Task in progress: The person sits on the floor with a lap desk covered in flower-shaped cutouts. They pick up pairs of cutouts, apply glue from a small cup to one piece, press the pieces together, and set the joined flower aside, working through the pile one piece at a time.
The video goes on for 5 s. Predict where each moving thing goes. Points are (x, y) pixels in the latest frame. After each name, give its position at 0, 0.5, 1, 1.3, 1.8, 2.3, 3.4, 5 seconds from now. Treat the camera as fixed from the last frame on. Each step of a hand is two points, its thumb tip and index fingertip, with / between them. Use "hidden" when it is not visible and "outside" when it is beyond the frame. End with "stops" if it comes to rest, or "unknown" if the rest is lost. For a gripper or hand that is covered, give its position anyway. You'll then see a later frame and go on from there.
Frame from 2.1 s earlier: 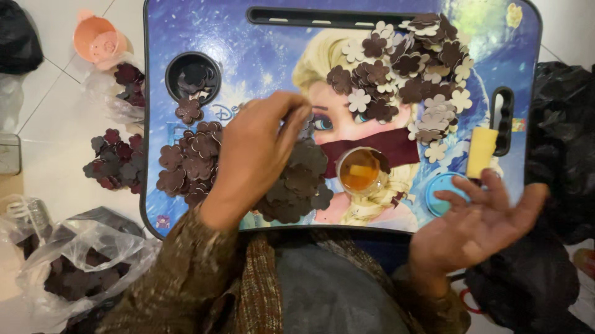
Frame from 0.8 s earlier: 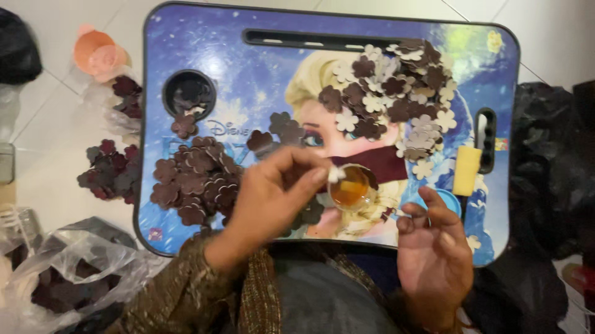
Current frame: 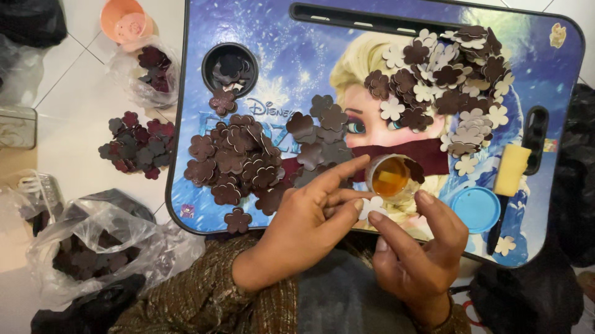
white flower cutout: (371, 207) (371, 207) (366, 210) (368, 234) (365, 223) (346, 205) (336, 210) (372, 215)
left hand: (358, 204)/(364, 160) (360, 206)/(363, 159) (350, 201)/(357, 159) (360, 219)/(371, 172) (354, 212)/(361, 162) (334, 199)/(335, 152) (322, 211)/(321, 188) (125, 254)/(126, 252)
right hand: (392, 230)/(377, 215) (387, 235)/(374, 213) (437, 252)/(470, 235) (409, 245)/(468, 208) (410, 251)/(448, 209) (529, 319)/(461, 195) (574, 277)/outside (419, 206)/(448, 182)

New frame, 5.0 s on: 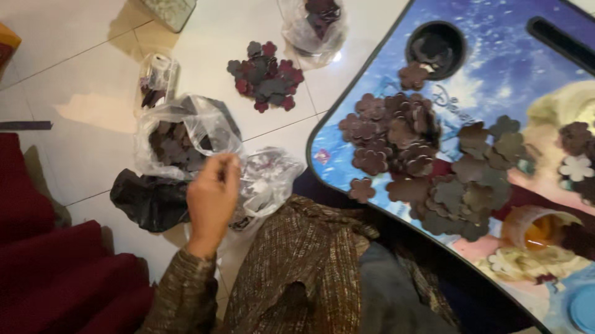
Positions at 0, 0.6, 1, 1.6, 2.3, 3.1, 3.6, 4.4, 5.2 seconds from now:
clear plastic bag of maroon and white scraps: (265, 183) (254, 189) (267, 137) (262, 167) stops
white and maroon scrap piece: hidden hidden hidden hidden hidden hidden (262, 179) (289, 218) (305, 206)
left hand: (235, 166)/(233, 164) (258, 163)/(261, 148) (269, 134)/(258, 116) (308, 189)/(310, 166) (282, 156)/(279, 153) (289, 158)/(288, 156) (246, 179)/(259, 166) (276, 219)/(285, 206) (292, 212)/(300, 192)
right hand: (551, 279)/outside (531, 270)/outside (554, 291)/outside (522, 260)/(559, 249) (502, 261)/(541, 249) (425, 241)/(493, 217) (315, 221)/(322, 177) (292, 216)/(303, 161) (316, 238)/(338, 159)

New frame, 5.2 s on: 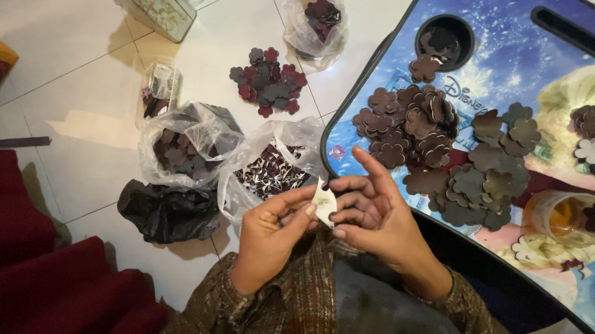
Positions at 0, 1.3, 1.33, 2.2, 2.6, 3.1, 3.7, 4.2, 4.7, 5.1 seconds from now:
white and maroon scrap piece: (324, 202) (337, 206) (341, 207) (361, 211) (349, 196) (386, 222) (377, 229) (362, 197) (387, 221) (390, 225)
left hand: (310, 209)/(316, 189) (323, 211)/(328, 193) (326, 213)/(332, 195) (348, 214)/(355, 193) (337, 208)/(336, 177) (367, 230)/(377, 218) (353, 229)/(368, 223) (348, 205)/(350, 188) (372, 225)/(378, 207) (376, 223)/(386, 199)
right hand: (339, 233)/(354, 152) (389, 234)/(399, 160) (391, 236)/(402, 160) (373, 226)/(444, 184) (394, 233)/(478, 175) (385, 237)/(430, 162) (388, 224)/(405, 164) (396, 236)/(488, 180) (417, 234)/(494, 183) (412, 233)/(486, 184)

